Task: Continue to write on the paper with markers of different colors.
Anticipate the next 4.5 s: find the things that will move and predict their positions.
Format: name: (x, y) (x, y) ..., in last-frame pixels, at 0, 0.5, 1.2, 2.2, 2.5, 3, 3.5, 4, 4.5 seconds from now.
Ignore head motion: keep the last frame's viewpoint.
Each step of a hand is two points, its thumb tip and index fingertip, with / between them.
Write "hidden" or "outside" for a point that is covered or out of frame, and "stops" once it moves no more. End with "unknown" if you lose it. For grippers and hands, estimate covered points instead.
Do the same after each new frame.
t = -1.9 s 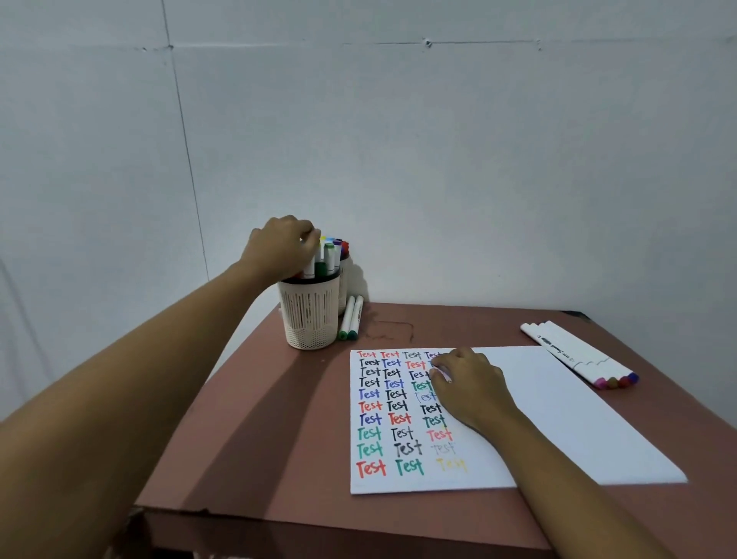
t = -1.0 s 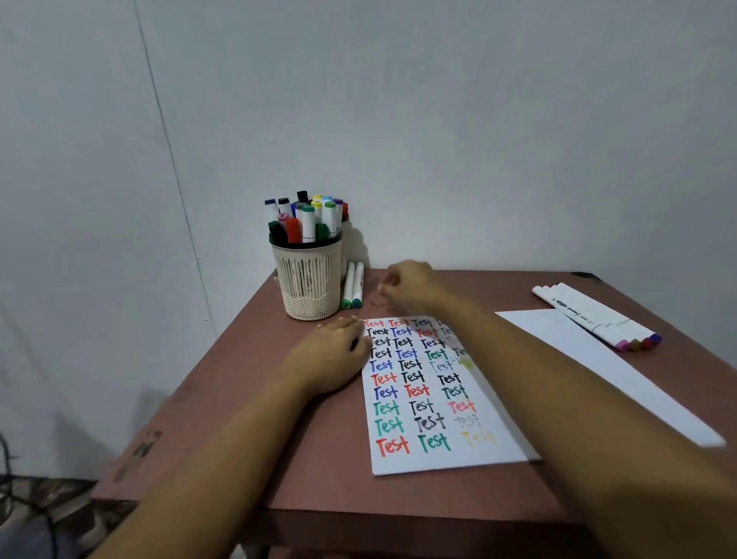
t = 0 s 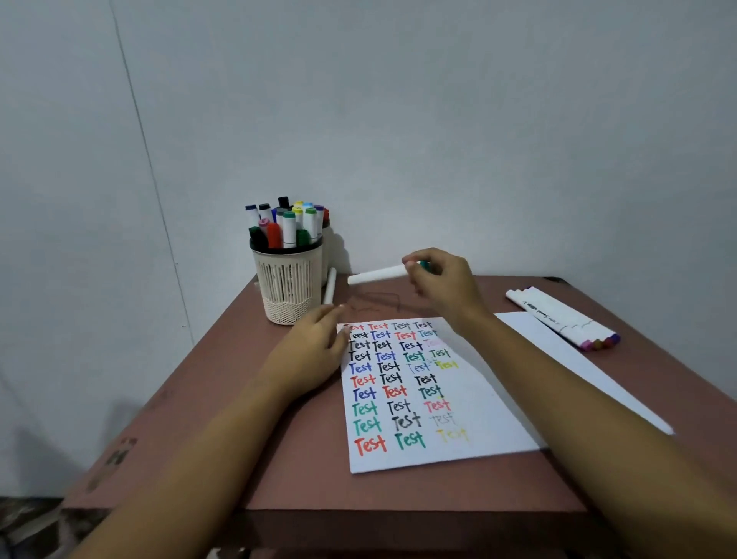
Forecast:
white marker with teal ends: (389, 272) (423, 315) (425, 316) (510, 310) (498, 313) (493, 314) (504, 308) (495, 312) (498, 310)
white marker cap with teal tip: hidden hidden (371, 337) (337, 325) (339, 328) stops
left hand: (349, 324)/(347, 299) (392, 335)/(388, 320) (399, 340)/(392, 319) (346, 322)/(347, 310) (348, 324)/(352, 317) stops
right hand: (410, 263)/(401, 262) (435, 299)/(429, 304) (431, 299)/(414, 308) (452, 314)/(468, 325) (450, 346)/(462, 351) (449, 346)/(465, 350) (452, 335)/(469, 341) (452, 344)/(468, 348) (457, 341)/(472, 346)

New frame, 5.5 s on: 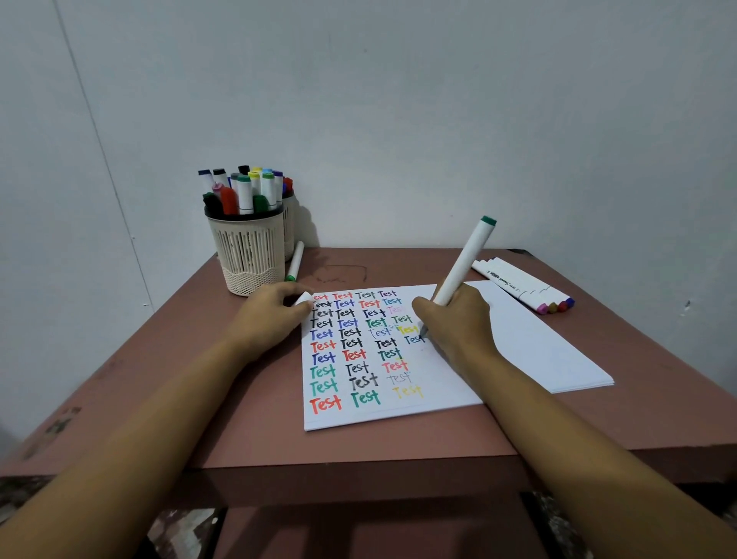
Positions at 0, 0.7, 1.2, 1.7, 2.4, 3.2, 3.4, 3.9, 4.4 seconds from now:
white marker with teal ends: (458, 273) (454, 266) (418, 273) (413, 275) (382, 274) (219, 121) (230, 133) (236, 123) (255, 168)
white marker cap with teal tip: (303, 300) (329, 290) (346, 296) (351, 297) (328, 286) hidden hidden hidden hidden
left hand: (310, 296)/(316, 287) (339, 293)/(341, 278) (363, 296)/(365, 285) (365, 298)/(366, 285) (343, 289)/(347, 281) (207, 77)/(193, 62) (225, 89)/(206, 72) (231, 76)/(216, 55) (254, 156)/(251, 131)
right hand: (423, 303)/(434, 308) (408, 274)/(408, 274) (372, 279)/(375, 285) (374, 279)/(376, 288) (400, 252)/(391, 269) (397, 304)/(395, 294) stops

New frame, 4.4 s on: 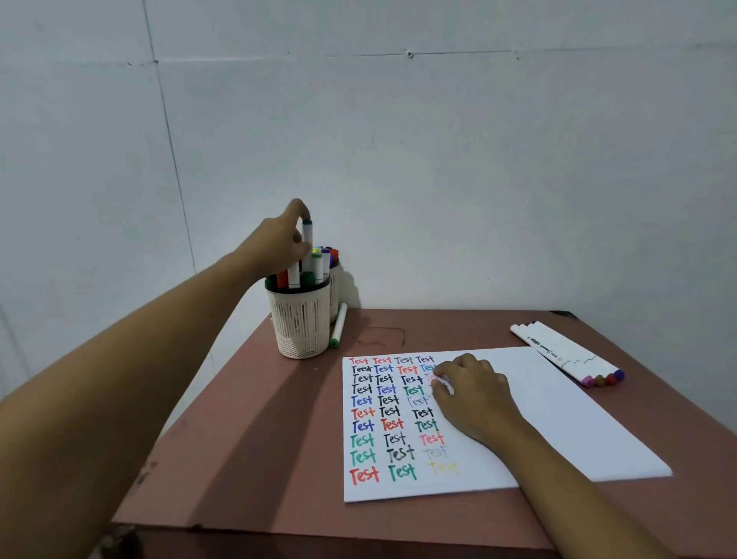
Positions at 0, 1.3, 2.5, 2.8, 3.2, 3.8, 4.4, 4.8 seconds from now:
white marker with green ends: (339, 325) (337, 327) (455, 346) (454, 349) (474, 340) (511, 362) (491, 363) (492, 362)
white marker cap with green tip: hidden hidden hidden hidden (385, 367) (361, 353) stops
left hand: (308, 239)/(306, 218) (364, 382)/(353, 351) (423, 365)/(411, 371) (425, 365)/(417, 361) (424, 362)/(407, 352) (366, 348)/(371, 339) (371, 351)/(373, 346) (371, 351)/(374, 347)
right hand: (433, 372)/(431, 360) (347, 331)/(332, 321) (449, 334)/(455, 344) (440, 336)/(441, 353) (465, 323)/(468, 339) (459, 344)/(460, 362) (451, 384)/(470, 392) (453, 381)/(474, 389)

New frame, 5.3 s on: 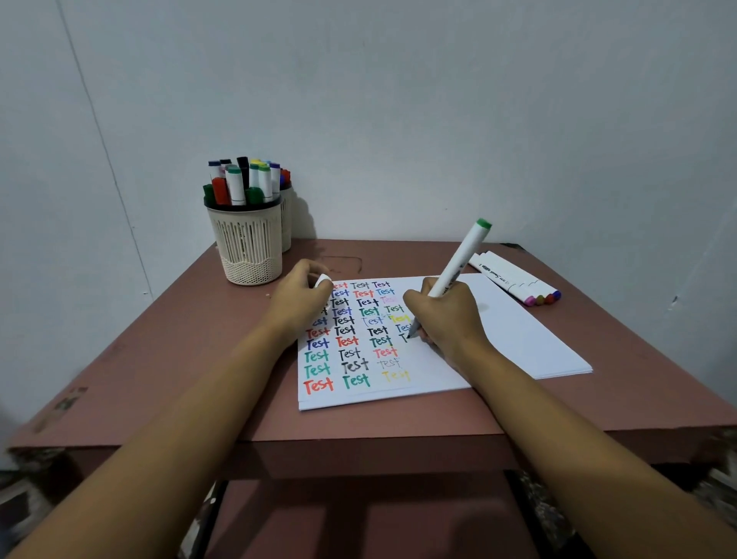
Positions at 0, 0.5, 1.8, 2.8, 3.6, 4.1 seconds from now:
white marker with green ends: (449, 275) (454, 273) (454, 271) (443, 276) (433, 278) (388, 255)
white marker cap with green tip: (322, 280) (323, 281) (325, 284) (371, 292) (377, 289) (332, 247)
left hand: (327, 276)/(331, 273) (328, 277)/(331, 273) (332, 280)/(335, 274) (380, 292)/(385, 287) (383, 286)/(387, 285) (346, 249)/(352, 251)
right hand: (413, 300)/(433, 306) (418, 295)/(436, 303) (424, 291)/(438, 301) (395, 283)/(398, 283) (388, 282)/(385, 284) (427, 246)/(414, 263)

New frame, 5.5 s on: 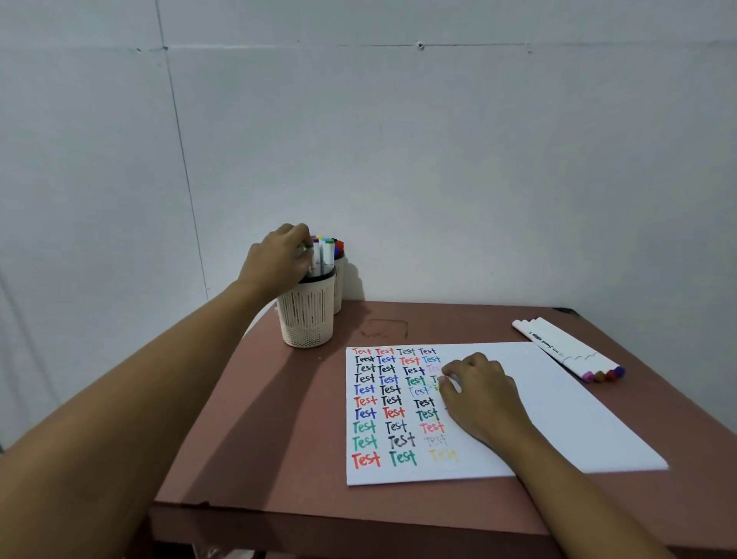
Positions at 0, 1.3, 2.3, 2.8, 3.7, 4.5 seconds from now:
bunch of white markers: (567, 349) (534, 331) (568, 335) outside outside outside
left hand: (305, 247)/(303, 243) (437, 362)/(436, 352) (449, 356)/(444, 346) (617, 377)/(629, 399) outside outside
right hand: (443, 369)/(441, 360) (521, 327)/(544, 341) (571, 359)/(571, 343) outside/(735, 415) outside outside

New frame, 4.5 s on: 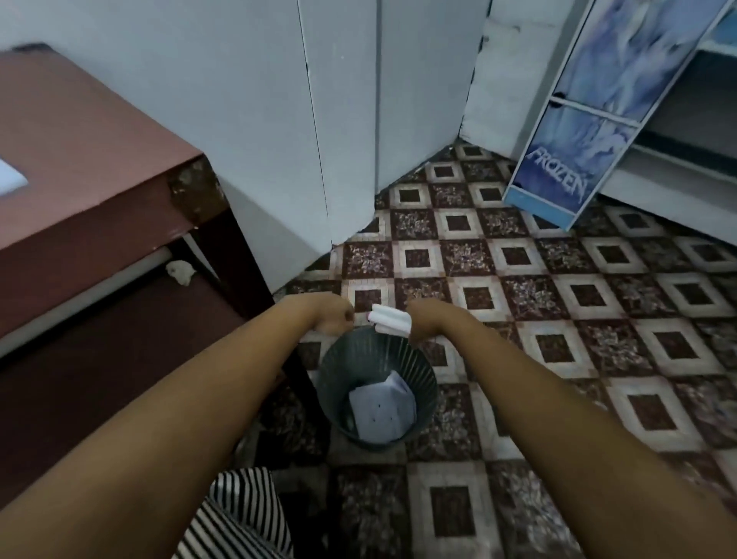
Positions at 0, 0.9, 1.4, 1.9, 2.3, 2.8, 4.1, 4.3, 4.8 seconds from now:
bunch of white markers: (394, 322) (377, 405) (377, 405) (377, 405) hidden hidden hidden hidden hidden
stack of white paper with colorful writing: (8, 176) (8, 176) (8, 176) (8, 176) (8, 176) (8, 176) outside outside outside
left hand: (353, 324)/(342, 327) (346, 341)/(336, 346) (356, 293)/(352, 294) (365, 173)/(355, 174) (278, 62)/(271, 73) outside outside outside unknown
right hand: (411, 344)/(412, 325) (382, 355)/(386, 352) (391, 298)/(397, 296) (401, 174)/(404, 174) (346, 63)/(362, 65) outside/(5, 26) outside outside outside

